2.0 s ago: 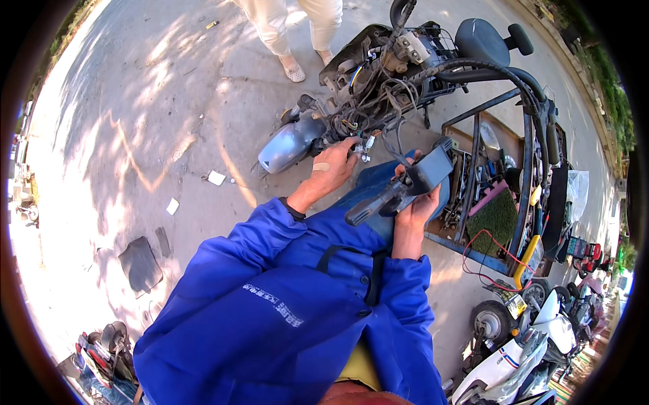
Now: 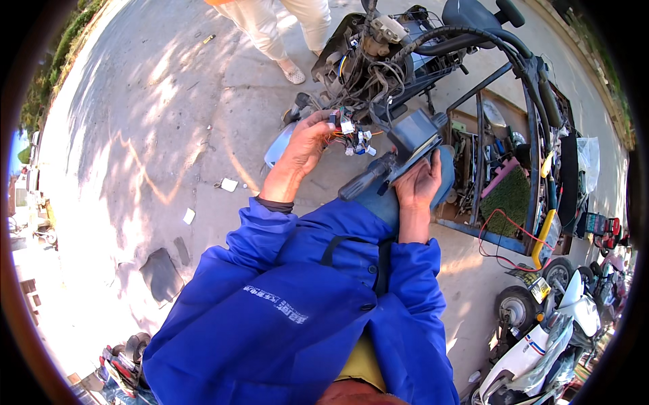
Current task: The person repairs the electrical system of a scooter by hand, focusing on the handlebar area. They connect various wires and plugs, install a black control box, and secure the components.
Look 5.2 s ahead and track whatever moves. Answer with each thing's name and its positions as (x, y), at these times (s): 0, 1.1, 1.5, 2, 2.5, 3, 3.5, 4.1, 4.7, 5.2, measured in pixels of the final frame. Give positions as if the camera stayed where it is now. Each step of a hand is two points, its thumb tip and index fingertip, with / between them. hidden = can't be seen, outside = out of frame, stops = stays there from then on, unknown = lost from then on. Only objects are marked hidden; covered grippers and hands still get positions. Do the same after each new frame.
black display unit with crossbar and labeled box: (408, 152) (422, 151) (392, 143) (380, 140) (408, 144) (404, 144) (407, 146) stops
bundle of colored wires with white connectors: (353, 135) (351, 135) (345, 136) (335, 139) (354, 138) (355, 139) (355, 143) (349, 143) (351, 143) (352, 131)
left hand: (332, 125)/(340, 113) (326, 125)/(335, 111) (324, 127)/(333, 114) (324, 129)/(332, 117) (331, 132)/(338, 118) (336, 136)/(340, 120) (336, 133)/(341, 121) (333, 135)/(338, 124) (334, 137)/(338, 122) (336, 127)/(330, 102)
right hand: (439, 153)/(417, 133) (441, 154)/(431, 136) (412, 152)/(411, 132) (396, 151)/(406, 131) (427, 161)/(418, 143) (425, 156)/(411, 137) (427, 156)/(411, 135) (428, 156)/(413, 134) stops

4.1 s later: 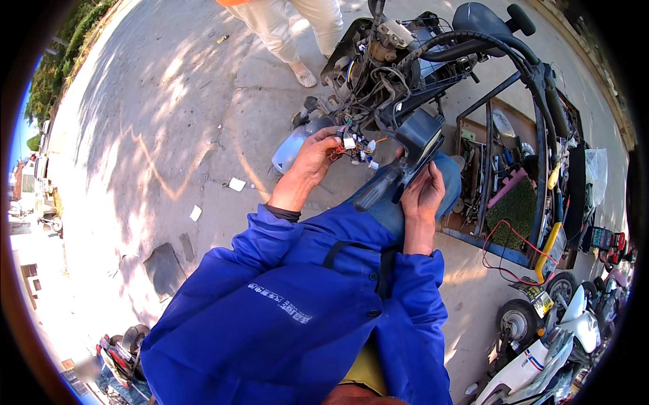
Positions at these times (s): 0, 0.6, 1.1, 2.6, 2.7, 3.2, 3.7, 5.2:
bundle of colored wires with white connectors: (355, 148) (357, 148) (357, 136) (356, 142) (355, 143) (353, 148) (354, 146) (359, 130)
left hand: (339, 140)/(345, 129) (340, 141)/(345, 127) (342, 132)/(337, 106) (336, 135)/(341, 116) (334, 137)/(341, 118) (337, 139)/(341, 124) (342, 137)/(344, 127) (348, 114)/(341, 94)

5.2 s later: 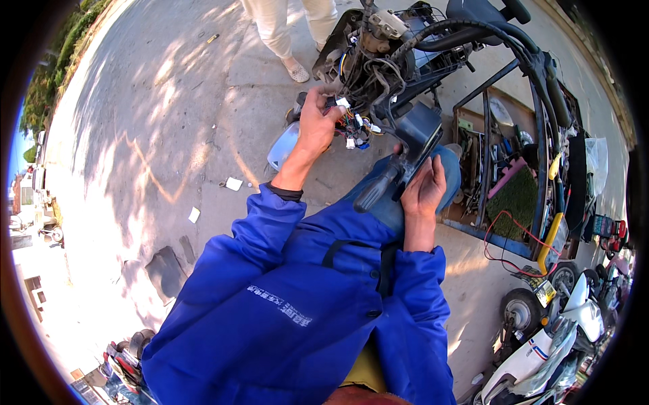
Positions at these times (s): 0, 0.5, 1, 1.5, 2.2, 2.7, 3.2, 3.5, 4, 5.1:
black display unit with crossbar and labeled box: (414, 147) (415, 147) (414, 148) (415, 148) (415, 146) (414, 147) (413, 150) (395, 154) (376, 108) (341, 56)
bundle of colored wires with white connectors: (354, 125) (353, 128) (353, 136) (354, 135) (353, 135) (353, 141) (351, 141) (352, 133) stops
left hand: (342, 108)/(334, 88) (342, 112)/(334, 93) (343, 126)/(340, 104) (341, 119)/(338, 103) (340, 123)/(337, 106) (345, 132)/(342, 113) (335, 133)/(335, 120) (345, 152)/(349, 137) (346, 151)/(353, 120) (283, 62)/(313, 32)
right hand: (438, 157)/(418, 134) (437, 158)/(417, 136) (437, 158)/(418, 137) (437, 157)/(418, 136) (439, 156)/(416, 136) (439, 157)/(416, 137) (434, 157)/(417, 138) (416, 160)/(415, 140) (389, 103)/(401, 74) (356, 80)/(373, 60)

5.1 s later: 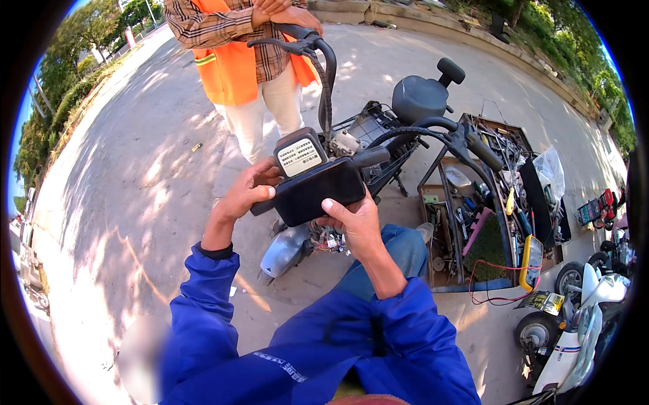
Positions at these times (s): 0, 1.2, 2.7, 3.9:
black display unit with crossbar and labeled box: (314, 180) (317, 147) (330, 174) (337, 171)
left hand: (274, 190)/(291, 160) (298, 154)/(299, 126) (311, 187)/(312, 149) (301, 126)/(310, 120)
right hand: (328, 199)/(338, 179) (386, 151)/(396, 139) (363, 187)/(366, 168) (360, 192)/(366, 172)

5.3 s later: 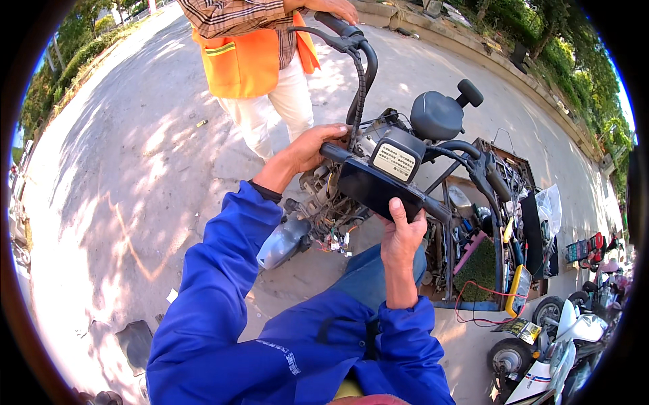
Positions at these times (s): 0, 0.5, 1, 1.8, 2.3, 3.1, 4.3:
black display unit with crossbar and labeled box: (385, 179) (392, 180) (396, 177) (400, 179) (405, 187) (406, 182) (387, 147)
left hand: (345, 128)/(358, 133) (349, 129)/(358, 139) (339, 135)/(358, 139) (364, 142)/(367, 137) (361, 143)/(363, 142) (352, 151)/(360, 139) (347, 164)/(340, 146)
right hand: (397, 200)/(404, 188) (404, 199)/(414, 188) (406, 198)/(420, 185) (415, 196)/(435, 184) (419, 205)/(442, 192) (417, 205)/(436, 197) (397, 171)/(406, 162)

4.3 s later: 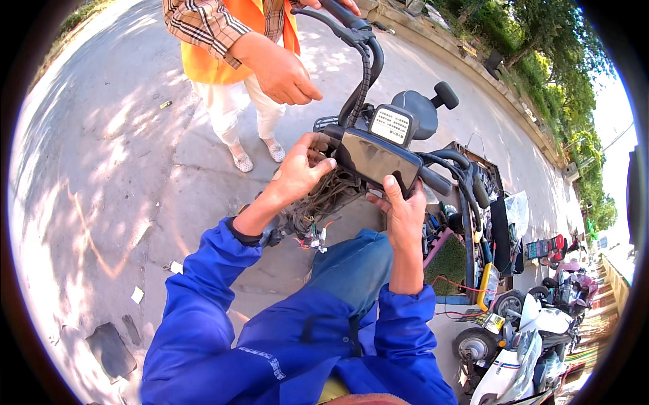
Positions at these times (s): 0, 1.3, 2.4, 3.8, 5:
left hand: (333, 162)/(326, 142) (283, 246)/(307, 246) (293, 244)/(290, 235) (299, 240)/(292, 233) (482, 134)/(484, 64)
right hand: (391, 176)/(396, 165) (290, 263)/(294, 243) (306, 235)/(312, 228) (309, 238)/(322, 225) (315, 236)/(332, 223)

